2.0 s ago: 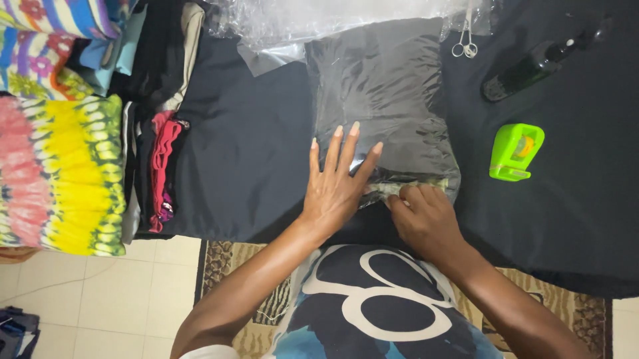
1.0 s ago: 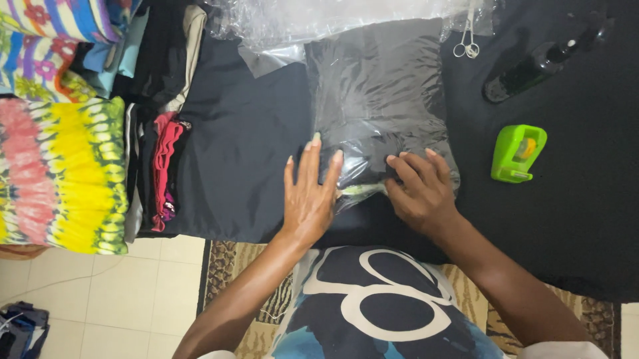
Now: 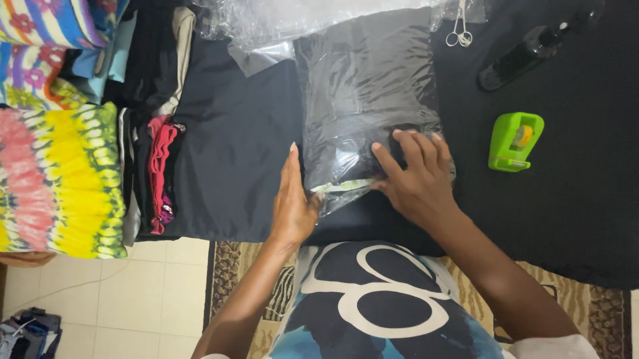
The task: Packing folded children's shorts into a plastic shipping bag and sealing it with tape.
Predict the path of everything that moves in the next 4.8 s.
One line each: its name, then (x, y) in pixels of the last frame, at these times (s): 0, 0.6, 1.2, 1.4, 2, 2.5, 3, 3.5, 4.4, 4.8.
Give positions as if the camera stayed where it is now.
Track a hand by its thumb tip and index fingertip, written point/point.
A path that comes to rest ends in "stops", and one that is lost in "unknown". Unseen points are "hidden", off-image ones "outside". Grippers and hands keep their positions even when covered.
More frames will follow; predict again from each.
clear plastic bag with folded dark shorts: (371, 108) (368, 107) (368, 106) (370, 110) (424, 114) stops
piece of clear tape: hidden hidden hidden hidden hidden hidden (510, 169) (504, 184) (512, 178) (508, 175)
left hand: (320, 200)/(293, 145) (318, 206)/(293, 155) (314, 209)/(293, 160) (313, 210)/(294, 158) (472, 164)/(489, 118) (494, 164)/(515, 120) (498, 140)/(508, 130) (504, 137)/(517, 127) (515, 177)/(506, 167) (507, 172)/(499, 172)
right hand: (368, 182)/(376, 143) (373, 168)/(379, 145) (377, 171)/(381, 144) (447, 161)/(457, 139) (537, 166)/(529, 167) (512, 167)/(509, 169) (518, 176)/(513, 177) (507, 187)/(501, 186) (497, 187)/(496, 181) (499, 184)/(496, 177)

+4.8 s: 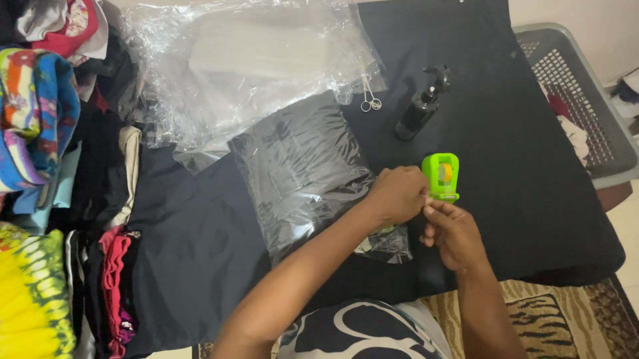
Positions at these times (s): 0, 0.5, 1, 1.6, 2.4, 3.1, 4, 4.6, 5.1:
clear plastic bag with folded dark shorts: (310, 182) (310, 182) (307, 182) (304, 193) (305, 198) (298, 196) (297, 195) (293, 193) (292, 198)
piece of clear tape: (428, 201) (424, 198) hidden hidden (381, 236) (362, 230) (369, 244) hidden hidden
left hand: (423, 199)/(418, 201) (422, 198)/(418, 198) (391, 229)/(394, 202) (376, 230)/(379, 219) (375, 275)/(375, 243) (358, 257)/(369, 246) (363, 257)/(365, 247) (365, 258)/(367, 248) (252, 205)/(199, 179)
right hand: (426, 210)/(424, 205) (426, 205)/(426, 197) (426, 257)/(439, 224) (391, 260)/(389, 261) (382, 242)/(406, 207) (361, 236)/(374, 195) (374, 246)/(378, 246) (361, 234)/(368, 232) (358, 228)/(366, 223)

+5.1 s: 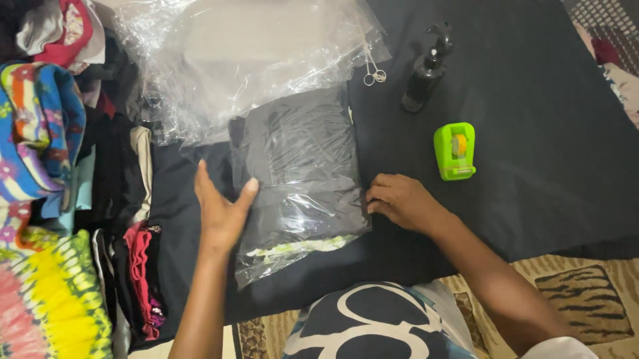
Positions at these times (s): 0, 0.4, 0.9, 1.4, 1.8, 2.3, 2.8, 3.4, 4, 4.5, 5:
piece of clear tape: hidden hidden hidden hidden hidden hidden (463, 177) (450, 187) (343, 173) (278, 200) (258, 223)
left hand: (255, 188)/(204, 165) (258, 190)/(243, 173) (256, 193)/(239, 179) (255, 183)/(211, 156) (434, 174)/(434, 139) (445, 155)/(452, 129) (441, 151)/(445, 138) (434, 147)/(442, 115) (328, 173)/(329, 178) (267, 205)/(264, 202) (247, 229)/(245, 222)
right hand: (365, 208)/(373, 202) (370, 201)/(369, 179) (372, 183)/(372, 171) (445, 160)/(439, 155) (478, 164)/(474, 170) (469, 164)/(466, 168) (472, 180)/(470, 182) (459, 196)/(451, 190) (368, 180)/(357, 168) (292, 208)/(290, 194) (269, 227)/(268, 211)

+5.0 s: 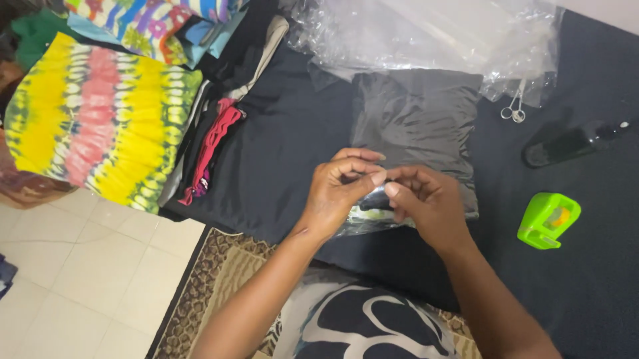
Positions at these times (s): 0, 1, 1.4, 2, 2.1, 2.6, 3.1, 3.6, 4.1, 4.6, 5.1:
piece of clear tape: (385, 179) (399, 187) hidden hidden hidden hidden hidden hidden hidden hidden hidden
left hand: (387, 180)/(381, 172) (344, 183)/(330, 152) (338, 220)/(318, 195) (315, 211)/(322, 202) (311, 226)/(312, 205) (338, 229)/(330, 216) (321, 217)/(325, 218) (329, 185)/(329, 183) (331, 191)/(323, 169) (332, 187)/(324, 172) (332, 187)/(331, 168)
right hand: (387, 190)/(390, 174) (404, 192)/(401, 183) (377, 238)/(362, 213) (357, 229)/(340, 215) (361, 228)/(344, 213) (359, 226)/(338, 209) (347, 228)/(333, 210) (318, 170)/(323, 169) (306, 182)/(322, 179) (311, 186)/(332, 181) (315, 185)/(335, 175)

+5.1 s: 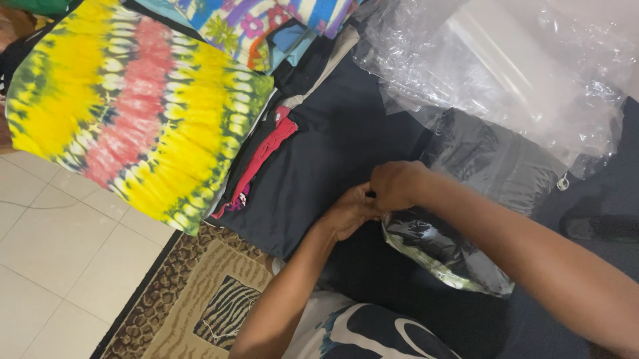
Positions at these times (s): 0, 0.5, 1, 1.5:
right hand: (370, 206)/(388, 199) (380, 205)/(393, 191) (389, 187)/(399, 181) (432, 133)/(440, 137)

